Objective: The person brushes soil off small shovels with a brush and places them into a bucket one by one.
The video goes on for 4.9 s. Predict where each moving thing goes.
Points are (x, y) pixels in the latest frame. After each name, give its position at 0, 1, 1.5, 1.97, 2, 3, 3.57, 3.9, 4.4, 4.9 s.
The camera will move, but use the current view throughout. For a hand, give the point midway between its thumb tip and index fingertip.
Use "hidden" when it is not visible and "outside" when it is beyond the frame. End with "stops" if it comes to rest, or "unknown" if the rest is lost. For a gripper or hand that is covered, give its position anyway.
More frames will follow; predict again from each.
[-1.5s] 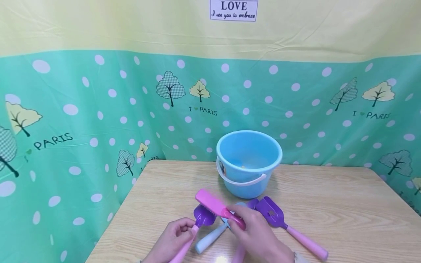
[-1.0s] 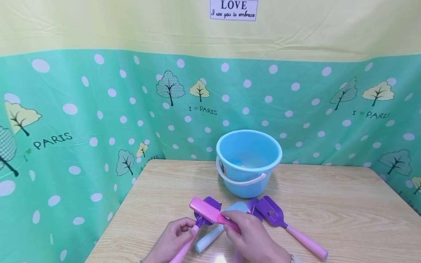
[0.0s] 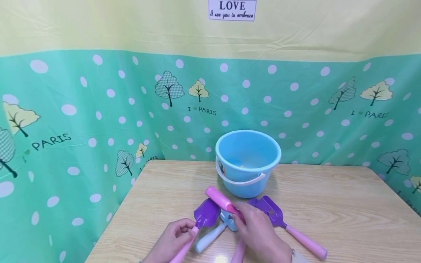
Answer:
pink brush: (226, 205) (227, 205) (225, 208) (225, 209) (225, 209) (224, 213) (231, 206) (235, 205) (238, 204) (241, 205)
purple square shovel with pink handle: (194, 231) (187, 223) (181, 217) (182, 200) (183, 198) (209, 168) (216, 160) (217, 156) (226, 153) (233, 152)
left hand: (195, 233) (187, 223) (180, 215) (183, 199) (184, 198) (209, 167) (216, 160) (218, 157) (227, 154) (229, 152)
right hand: (230, 212) (231, 212) (230, 216) (230, 218) (230, 218) (229, 220) (236, 214) (239, 212) (243, 211) (245, 212)

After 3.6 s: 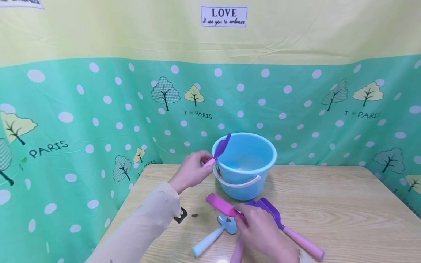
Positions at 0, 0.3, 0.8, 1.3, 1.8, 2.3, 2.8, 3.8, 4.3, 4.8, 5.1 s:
pink brush: (227, 208) (231, 207) (234, 206) (236, 207) (237, 210) (241, 210) stops
purple square shovel with pink handle: (211, 162) (213, 159) (221, 156) (228, 154) (236, 160) (235, 167) stops
left hand: (212, 163) (214, 160) (223, 157) (224, 154) (228, 161) (232, 164) (233, 165) (236, 161) (230, 165) (221, 184) (215, 199)
right hand: (232, 216) (235, 213) (239, 213) (241, 214) (241, 215) (244, 217) stops

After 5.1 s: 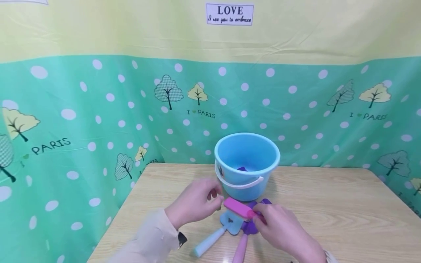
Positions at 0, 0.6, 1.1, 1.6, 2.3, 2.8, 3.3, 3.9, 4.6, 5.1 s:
pink brush: (245, 210) (244, 211) (246, 210) (246, 208) (245, 209) (245, 209) (244, 209) (241, 208) (230, 211) (222, 214)
light blue shovel: (223, 229) (223, 229) (223, 229) (223, 230) (222, 230) (220, 229) (216, 228) (210, 226) (206, 223) (205, 223)
left hand: (219, 200) (209, 226) (214, 234) (216, 240) (214, 241) (214, 238) (210, 237) (202, 235) (199, 233) (199, 232)
right hand: (251, 219) (250, 219) (251, 218) (252, 217) (252, 217) (251, 217) (251, 217) (247, 217) (235, 218) (226, 223)

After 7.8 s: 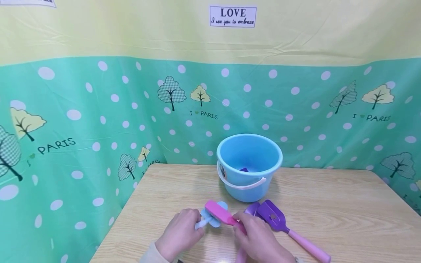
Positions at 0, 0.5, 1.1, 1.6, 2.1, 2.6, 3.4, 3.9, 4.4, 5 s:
pink brush: (226, 216) (230, 212) (225, 210) (223, 220) (227, 215) (230, 213) (232, 211) (234, 210) (234, 207) (232, 205)
left hand: (197, 231) (197, 234) (196, 233) (196, 232) (195, 233) (193, 237) (192, 239) (192, 239) (197, 236) (199, 226)
right hand: (231, 226) (235, 222) (230, 221) (227, 231) (231, 226) (234, 224) (236, 222) (237, 220) (238, 214) (236, 215)

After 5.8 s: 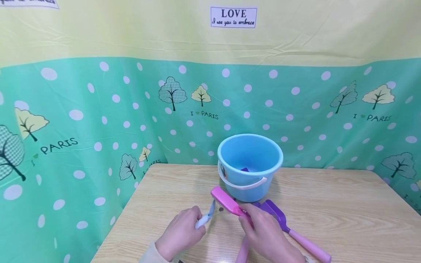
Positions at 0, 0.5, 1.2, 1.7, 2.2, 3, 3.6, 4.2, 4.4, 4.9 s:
pink brush: (232, 205) (229, 206) (222, 213) (228, 208) (230, 208) (230, 207) (237, 207) (224, 210) (229, 207) (232, 205)
left hand: (199, 229) (200, 225) (202, 220) (204, 220) (204, 222) (204, 223) (205, 224) (203, 220) stops
right hand: (236, 214) (233, 215) (227, 224) (231, 220) (232, 218) (233, 217) (238, 216) (229, 220) (232, 217) (235, 216)

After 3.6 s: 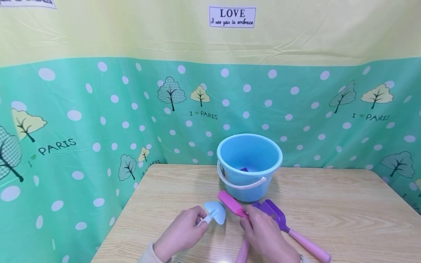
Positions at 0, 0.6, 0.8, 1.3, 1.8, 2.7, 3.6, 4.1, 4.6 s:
pink brush: (236, 207) (224, 211) (228, 207) (231, 205) (235, 206) (246, 210) (264, 207) (274, 204) (282, 200)
light blue shovel: (209, 218) (206, 215) (207, 214) (207, 215) (207, 215) (201, 210) (200, 202) (201, 198) (200, 193)
left hand: (205, 224) (202, 220) (202, 221) (203, 221) (202, 222) (197, 216) (197, 208) (196, 205) (194, 203)
right hand: (238, 216) (229, 220) (232, 218) (234, 216) (238, 215) (250, 218) (269, 214) (281, 211) (290, 208)

